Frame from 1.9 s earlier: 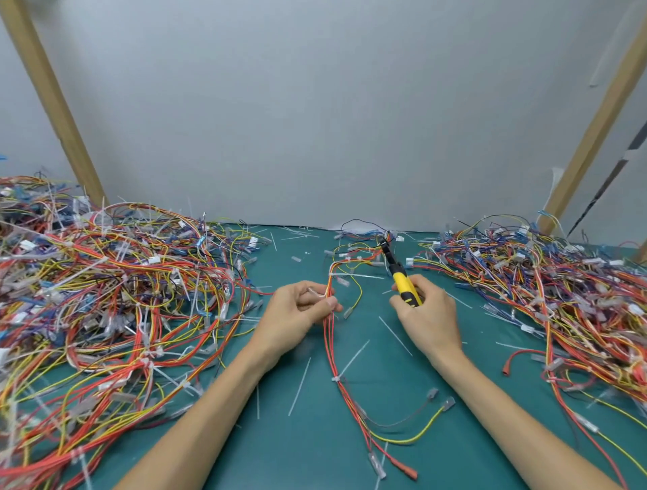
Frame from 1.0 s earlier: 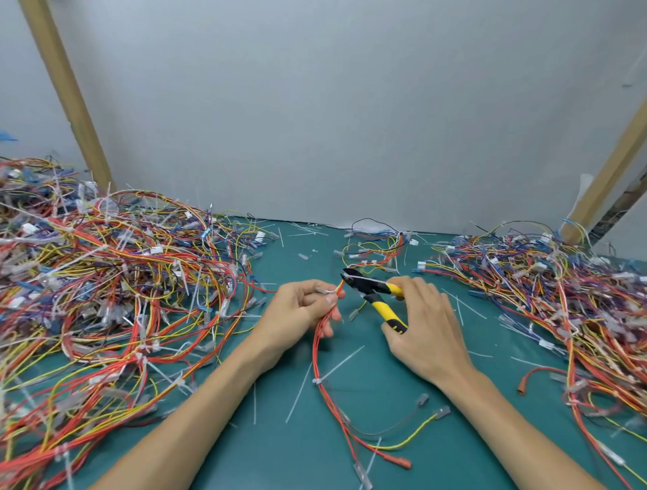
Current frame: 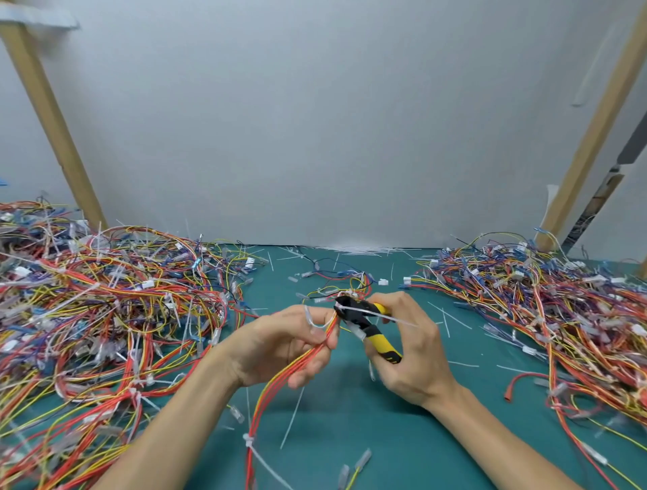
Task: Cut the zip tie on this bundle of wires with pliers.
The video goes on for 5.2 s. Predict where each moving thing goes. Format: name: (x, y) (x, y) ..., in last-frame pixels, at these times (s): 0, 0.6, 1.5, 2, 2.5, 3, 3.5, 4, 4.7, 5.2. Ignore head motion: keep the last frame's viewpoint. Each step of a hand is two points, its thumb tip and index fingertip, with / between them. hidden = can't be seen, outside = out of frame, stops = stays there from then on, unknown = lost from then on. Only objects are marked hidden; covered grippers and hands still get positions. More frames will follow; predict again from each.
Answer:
yellow and black cutting pliers: (366, 319) (353, 321) (356, 326) (352, 328) stops
red and yellow wire bundle: (315, 349) (302, 342) (297, 348) (295, 352) stops
left hand: (331, 340)/(337, 344) (321, 321)/(317, 329) (317, 325)/(312, 333) (316, 330)/(315, 335) (316, 330)/(316, 336) (315, 330)/(314, 337) (317, 332)/(316, 337) (314, 330)/(315, 335) (318, 337)/(316, 342) (318, 335)/(315, 341)
right hand: (368, 339)/(366, 303) (364, 347)/(359, 313) (365, 346)/(368, 330) (362, 348)/(363, 327) (362, 349)/(365, 333) (360, 349)/(363, 332) (364, 349)/(375, 341) (362, 350)/(365, 334) (365, 351)/(376, 341) (362, 351)/(368, 338)

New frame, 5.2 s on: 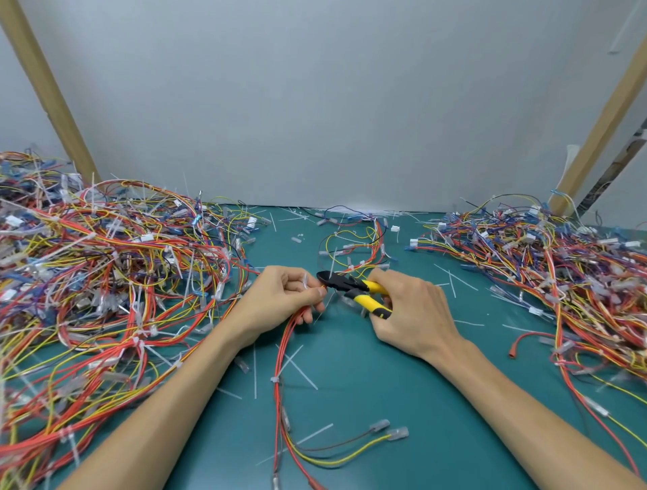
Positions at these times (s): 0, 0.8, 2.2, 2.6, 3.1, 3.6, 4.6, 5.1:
left hand: (323, 292)/(320, 298) (323, 288)/(321, 295) (317, 289)/(316, 301) (315, 289)/(315, 302) (320, 284)/(322, 292) (316, 289)/(317, 302) (309, 278)/(312, 290) (312, 291)/(315, 304)
right hand: (368, 309)/(374, 296) (367, 306)/(371, 288) (369, 308)/(376, 283) (368, 308)/(375, 284) (363, 307)/(371, 287) (365, 310)/(373, 292) (369, 304)/(369, 273) (362, 306)/(370, 288)

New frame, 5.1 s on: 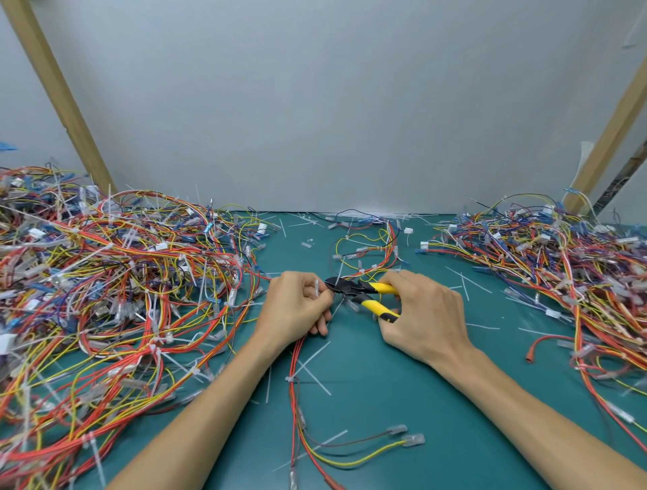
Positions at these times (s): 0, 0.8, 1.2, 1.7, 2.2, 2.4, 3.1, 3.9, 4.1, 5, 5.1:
yellow and black cutting pliers: (364, 293) (366, 292) (384, 272) (368, 289) (368, 288) (371, 291) (367, 293) (407, 260) (426, 250) (433, 247) (432, 247)
red and yellow wire bundle: (307, 324) (309, 327) (310, 326) (307, 324) (305, 320) (304, 324) (303, 324) (306, 325) (309, 322) (395, 325) (390, 311)
left hand: (322, 296)/(325, 309) (331, 297)/(329, 310) (330, 299)/(332, 310) (324, 288)/(328, 301) (325, 282)/(326, 294) (327, 287)/(328, 298) (323, 288)/(326, 297) (331, 285)/(331, 293) (336, 284)/(334, 293) (392, 317)/(401, 322) (398, 319)/(397, 305)
right hand: (373, 310)/(380, 293) (376, 308)/(382, 292) (395, 298)/(398, 280) (380, 309)/(379, 278) (381, 310)/(379, 280) (383, 313)/(387, 293) (380, 311)/(384, 296) (404, 284)/(408, 272) (415, 275)/(416, 276) stops

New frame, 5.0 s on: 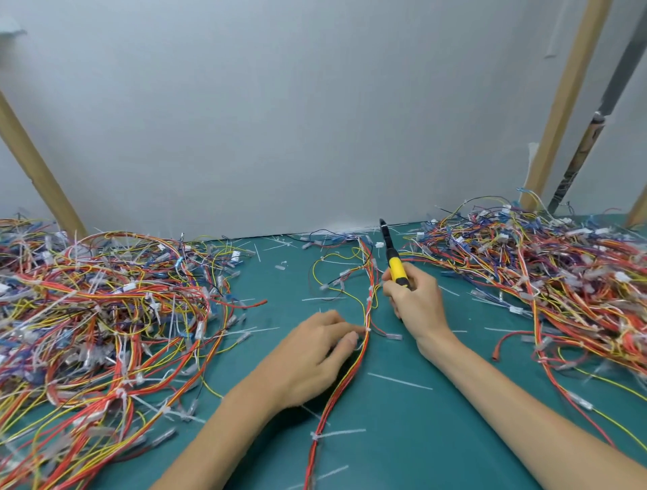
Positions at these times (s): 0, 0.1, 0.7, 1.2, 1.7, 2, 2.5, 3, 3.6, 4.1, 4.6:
yellow and black cutting pliers: (393, 258) (392, 258) (382, 262) (369, 268) (388, 280) (396, 271) (400, 267) (375, 271) (359, 288) (349, 304) (355, 291)
red and yellow wire bundle: (364, 338) (359, 325) (337, 352) (358, 318) (343, 304) (358, 331) (416, 378) (379, 370) (361, 384) (363, 378) (349, 375)
left hand: (357, 331)/(369, 335) (361, 333)/(363, 318) outside/(302, 442) (318, 317)/(340, 315) (313, 262)/(319, 268) (342, 276)/(334, 281) (352, 314)/(343, 321) (304, 288)/(321, 314) (317, 309)/(305, 313) (304, 290)/(299, 297) (293, 287)/(294, 296)
right hand: (384, 287)/(382, 284) (383, 286)/(381, 284) (375, 288)/(379, 289) (362, 288)/(367, 289) (380, 301)/(365, 294) (384, 287)/(371, 283) (386, 283)/(376, 275) (364, 290)/(345, 288) (362, 266)/(341, 305) (339, 280)/(331, 323) (355, 273)/(332, 307)

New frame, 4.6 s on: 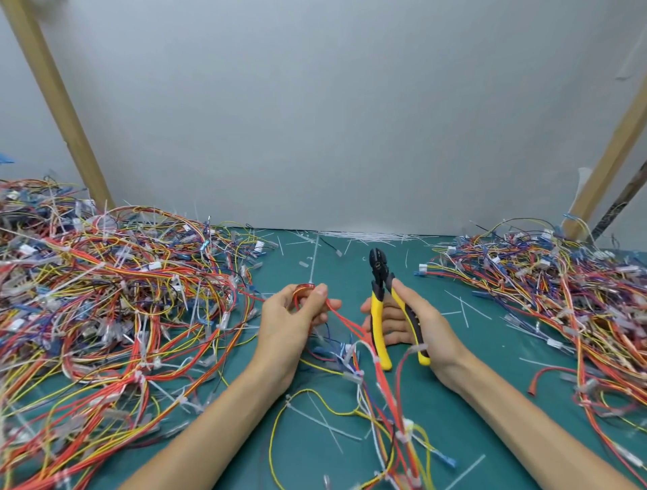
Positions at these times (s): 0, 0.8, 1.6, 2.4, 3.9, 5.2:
yellow and black cutting pliers: (388, 301) (399, 297) (389, 302) (376, 302) (371, 309) (373, 311)
red and yellow wire bundle: (374, 389) (355, 395) (360, 395) (355, 397) stops
left hand: (323, 288)/(323, 298) (334, 297)/(335, 312) (334, 295)/(337, 310) (327, 291)/(331, 304) (327, 295)/(331, 307) (338, 307)/(341, 318)
right hand: (392, 282)/(361, 314) (407, 279)/(368, 308) (395, 286)/(362, 307) (375, 309)/(375, 297) (372, 316)/(372, 306) (368, 317)/(378, 318)

